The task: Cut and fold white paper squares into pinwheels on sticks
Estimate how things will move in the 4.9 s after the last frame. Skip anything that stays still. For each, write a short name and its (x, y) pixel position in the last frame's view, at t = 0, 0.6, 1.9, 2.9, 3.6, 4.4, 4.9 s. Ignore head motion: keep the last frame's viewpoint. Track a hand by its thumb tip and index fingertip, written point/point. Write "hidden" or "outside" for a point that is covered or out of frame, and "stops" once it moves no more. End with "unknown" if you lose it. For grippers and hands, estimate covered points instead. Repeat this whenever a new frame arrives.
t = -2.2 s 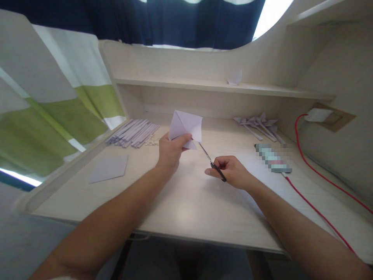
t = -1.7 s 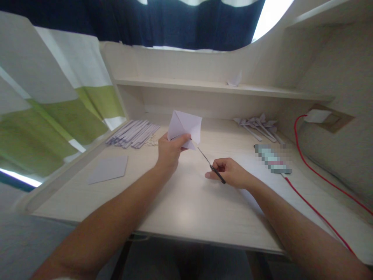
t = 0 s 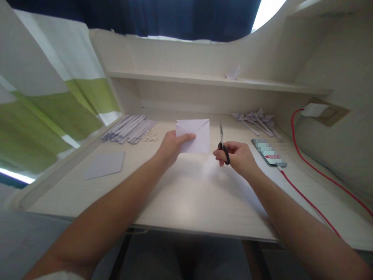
white paper square with diagonal cuts: (194, 136) (194, 137) (196, 139) (198, 141) stops
black-handled scissors: (222, 145) (211, 166) (206, 172) stops
left hand: (198, 135)/(194, 135) (198, 136)/(194, 135) (201, 139)/(198, 138) (202, 141)/(199, 140) (202, 144)/(200, 139) stops
right hand: (214, 153)/(217, 154) (214, 173)/(221, 174) (212, 157)/(209, 154) (210, 158)/(209, 155) (211, 157)/(212, 154) (210, 158)/(211, 157) (210, 158)/(211, 158)

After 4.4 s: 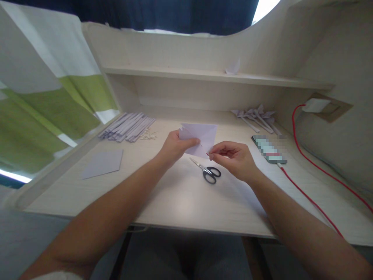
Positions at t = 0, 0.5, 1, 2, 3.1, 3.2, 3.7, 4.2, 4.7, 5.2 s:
white paper square with diagonal cuts: (198, 140) (198, 140) (198, 140) (197, 139) (188, 131) (188, 131) (183, 128) (184, 128) (181, 126) (178, 124)
black-handled scissors: (205, 170) (205, 170) (205, 170) (205, 170) (206, 164) (206, 164) (203, 162) (210, 164) (210, 152) (209, 152)
left hand: (201, 141)/(199, 137) (201, 142)/(199, 137) (202, 142)/(199, 137) (201, 141)/(198, 137) (193, 133)/(189, 128) (193, 133)/(188, 128) (188, 129)/(184, 123) (188, 129)/(185, 123) (185, 127)/(182, 121) (183, 125)/(179, 121)
right hand: (210, 156)/(210, 155) (209, 156)/(211, 156) (210, 156)/(211, 155) (208, 155)/(216, 152) (212, 171)/(216, 174) (212, 169)/(216, 173) (209, 164)/(215, 163) (219, 172)/(219, 172) (206, 163)/(213, 160) (205, 164)/(214, 161)

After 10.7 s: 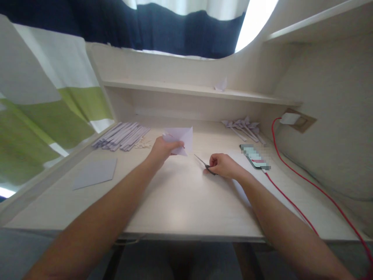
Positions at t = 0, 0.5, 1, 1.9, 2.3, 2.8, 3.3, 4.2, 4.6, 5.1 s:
white paper square with diagonal cuts: (178, 141) (194, 163) (193, 155) (193, 77) (198, 83) (185, 94) (187, 96) (191, 96) (192, 93) (192, 93)
left hand: (185, 144)/(182, 141) (195, 168)/(194, 165) (195, 159)/(193, 154) (198, 80)/(193, 90) (198, 86)/(196, 85) (191, 90)/(188, 87) (194, 94)/(191, 89) (198, 93)/(197, 88) (200, 90)/(198, 85) (200, 87)/(197, 85)
right hand: (206, 172)/(212, 169) (210, 149)/(208, 157) (205, 154)/(208, 157) (211, 87)/(210, 94) (212, 95)/(211, 100) (232, 94)/(234, 82) (248, 162)/(255, 159) (212, 118)/(211, 117) (212, 116)/(215, 114) (212, 115)/(214, 112)

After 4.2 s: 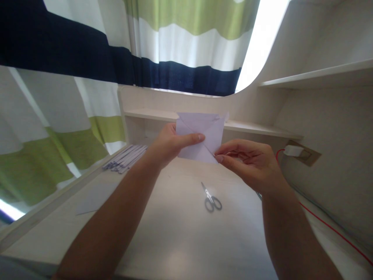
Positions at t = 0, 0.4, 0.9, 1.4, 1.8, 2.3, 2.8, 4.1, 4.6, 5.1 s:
white paper square with diagonal cuts: (199, 138) (200, 136) (200, 136) (199, 135) (196, 135) (188, 133) (190, 133) (196, 140) (196, 142) (197, 145)
black-handled scissors: (209, 197) (209, 197) (209, 197) (209, 197) (209, 197) (206, 194) (209, 184) (216, 179) (216, 182) (215, 182)
left hand: (205, 137)/(204, 130) (207, 135)/(205, 128) (207, 134)/(204, 128) (207, 135)/(204, 127) (203, 135)/(200, 127) (195, 132)/(193, 127) (195, 134)/(194, 128) (202, 141)/(201, 136) (202, 144)/(202, 138) (203, 147)/(202, 140)
right hand: (216, 157)/(216, 156) (217, 156)/(219, 154) (217, 155)/(219, 152) (217, 152)/(223, 150) (223, 146)/(225, 147) (210, 207)/(217, 208) (207, 191)/(214, 196) (204, 188)/(214, 191) (205, 192)/(216, 195) (205, 193)/(218, 197)

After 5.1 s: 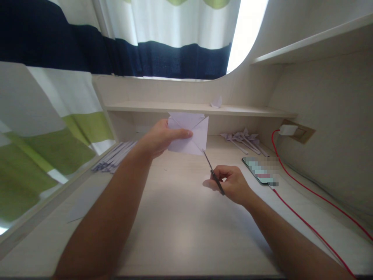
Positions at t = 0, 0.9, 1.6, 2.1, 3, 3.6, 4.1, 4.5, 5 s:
white paper square with diagonal cuts: (188, 134) (188, 134) (188, 134) (188, 133) (187, 133) (189, 146) (184, 175) (189, 176) (188, 176)
black-handled scissors: (212, 171) (212, 172) (212, 171) (213, 171) (213, 171) (212, 184) (208, 182) hidden hidden
left hand: (195, 135)/(193, 128) (194, 135)/(192, 130) (194, 135)/(191, 130) (193, 135)/(190, 130) (192, 134)/(189, 129) (195, 146)/(191, 143) (189, 176)/(186, 173) (192, 175)/(190, 173) (191, 175)/(190, 173)
right hand: (202, 184)/(216, 186) (202, 184)/(215, 185) (202, 182)/(217, 185) (202, 182)/(217, 185) (202, 182)/(216, 185) (215, 192)/(218, 187) (207, 176)/(210, 177) (198, 180)/(203, 186) (198, 185)/(203, 184)

